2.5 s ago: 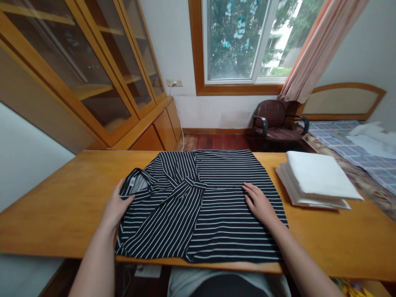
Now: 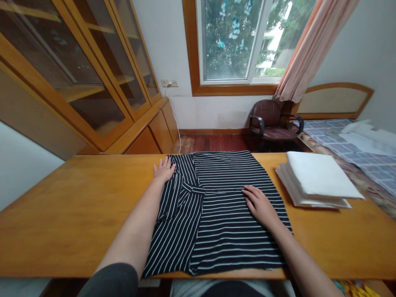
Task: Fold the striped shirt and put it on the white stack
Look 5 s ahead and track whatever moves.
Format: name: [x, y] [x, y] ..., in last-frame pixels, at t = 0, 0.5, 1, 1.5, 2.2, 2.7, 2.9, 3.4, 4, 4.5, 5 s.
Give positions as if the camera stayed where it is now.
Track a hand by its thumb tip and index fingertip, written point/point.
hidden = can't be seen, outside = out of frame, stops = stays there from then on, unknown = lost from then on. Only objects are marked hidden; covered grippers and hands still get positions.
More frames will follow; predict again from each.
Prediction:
left hand: [175, 163]/[170, 158] [184, 181]/[177, 172] [171, 201]/[168, 189] [151, 235]/[150, 227] [160, 201]/[158, 191] [156, 207]/[148, 190] [148, 229]/[142, 205] [171, 216]/[169, 191] [157, 176]/[154, 173] [169, 163]/[164, 158] [165, 156]/[166, 148]
right hand: [247, 199]/[241, 191] [247, 198]/[241, 191] [247, 198]/[240, 191] [247, 198]/[241, 191] [247, 200]/[241, 192] [248, 200]/[242, 192] [247, 200]/[242, 192] [217, 208]/[211, 205] [171, 236]/[172, 212] [179, 244]/[184, 239] [175, 261]/[180, 249]

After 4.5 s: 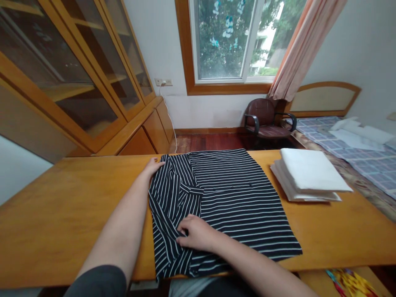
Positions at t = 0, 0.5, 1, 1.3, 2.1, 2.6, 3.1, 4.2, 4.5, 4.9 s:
black and white striped shirt: [214, 205] [214, 204] [219, 205] [222, 205] [218, 206] [215, 217] [217, 215] [220, 213] stops
left hand: [165, 163]/[159, 159] [160, 156]/[161, 148] [183, 148]/[185, 140] [200, 152]/[199, 145] [191, 179]/[190, 171] [186, 177]/[186, 173] [198, 161]/[200, 155] [199, 151]/[201, 151] [200, 150]/[203, 151] [209, 162]/[213, 159]
right hand: [177, 244]/[182, 239] [172, 261]/[177, 249] [202, 263]/[209, 250] [218, 263]/[224, 248] [231, 212]/[225, 198] [228, 220]/[223, 206] [204, 261]/[193, 220] [221, 252]/[211, 263] [226, 252]/[213, 263] [236, 258]/[223, 260]

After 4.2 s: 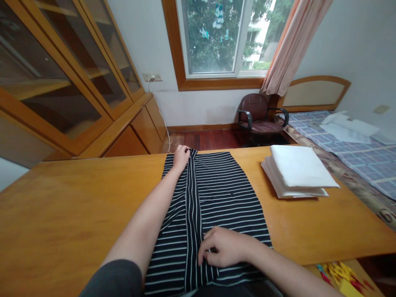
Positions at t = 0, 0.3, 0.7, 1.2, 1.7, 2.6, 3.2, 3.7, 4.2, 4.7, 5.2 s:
black and white striped shirt: [209, 214] [209, 215] [209, 215] [209, 215] [209, 216] [210, 213] [210, 213] [210, 213] [206, 204] [206, 204] [197, 210]
left hand: [188, 150]/[190, 150] [189, 150]/[192, 150] [198, 162]/[203, 159] [201, 170]/[203, 162] [199, 167]/[201, 160] [204, 205]/[208, 192] [177, 190]/[178, 182] [171, 193]/[164, 179] [166, 182]/[161, 175] [167, 197]/[161, 184] [157, 204]/[151, 190]
right hand: [207, 257]/[197, 269] [212, 257]/[198, 270] [222, 263]/[209, 265] [201, 264]/[188, 239] [210, 246]/[198, 229] [200, 166]/[198, 162] [208, 176]/[204, 168] [230, 189]/[227, 179] [224, 181]/[221, 171] [191, 204]/[188, 189] [198, 207]/[191, 195]

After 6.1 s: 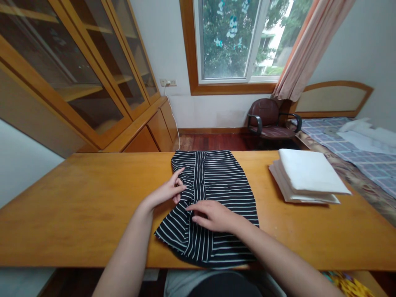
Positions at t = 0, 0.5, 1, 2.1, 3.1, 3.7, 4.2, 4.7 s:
black and white striped shirt: [210, 205] [209, 205] [206, 204] [199, 200] [217, 201] [208, 203] [206, 206] [206, 206]
left hand: [187, 185]/[184, 168] [176, 177]/[178, 171] [175, 163]/[172, 158] [165, 155]/[166, 143] [208, 158]/[209, 155] [179, 184]/[176, 184] [164, 188]/[163, 184] [163, 187]/[162, 186]
right hand: [194, 219]/[185, 210] [164, 244]/[160, 228] [160, 245]/[152, 244] [169, 241]/[172, 241] [255, 215]/[251, 222] [255, 193]/[250, 188] [256, 180]/[254, 175] [257, 179]/[258, 175]

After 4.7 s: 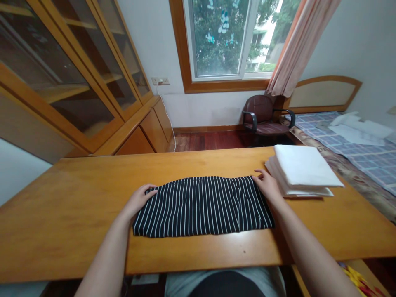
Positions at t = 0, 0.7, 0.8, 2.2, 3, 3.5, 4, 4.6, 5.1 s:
black and white striped shirt: [203, 206] [203, 206] [203, 206] [203, 197] [202, 189] [201, 189] stops
left hand: [158, 189]/[157, 189] [155, 186]/[152, 190] [156, 185]/[154, 188] [150, 190]/[143, 185] [147, 192]/[147, 187] [160, 218]/[160, 210] [146, 206]/[152, 204] [143, 205]/[151, 200] [176, 182]/[174, 172]
right hand: [253, 176]/[254, 172] [256, 175]/[255, 173] [247, 179]/[247, 175] [251, 178]/[255, 171] [254, 181]/[254, 174] [253, 204]/[255, 201] [260, 197]/[257, 199] [257, 190]/[257, 189] [252, 173]/[252, 167]

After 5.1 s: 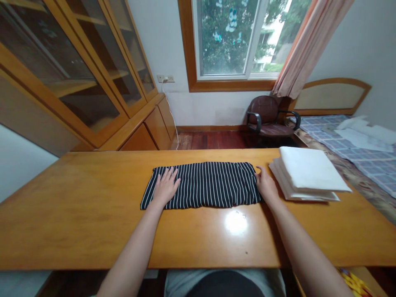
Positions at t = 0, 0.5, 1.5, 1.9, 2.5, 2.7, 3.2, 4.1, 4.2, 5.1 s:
black and white striped shirt: [204, 185] [204, 185] [206, 184] [203, 184] [203, 184] [203, 184] [203, 184] [202, 183] [202, 183] [195, 183]
left hand: [179, 179]/[178, 169] [174, 178]/[172, 170] [156, 168]/[158, 168] [195, 171]/[196, 164] [181, 172]/[179, 164] [182, 172]/[181, 164] [203, 207]/[207, 189] [164, 202]/[168, 202] [160, 200]/[164, 202] [197, 178]/[200, 169]
right hand: [256, 174]/[256, 168] [259, 175]/[256, 171] [252, 161]/[251, 160] [217, 170]/[216, 161] [239, 166]/[240, 159] [237, 167]/[237, 159] [230, 196]/[226, 182] [257, 200]/[254, 201] [259, 199]/[257, 200] [206, 176]/[204, 168]

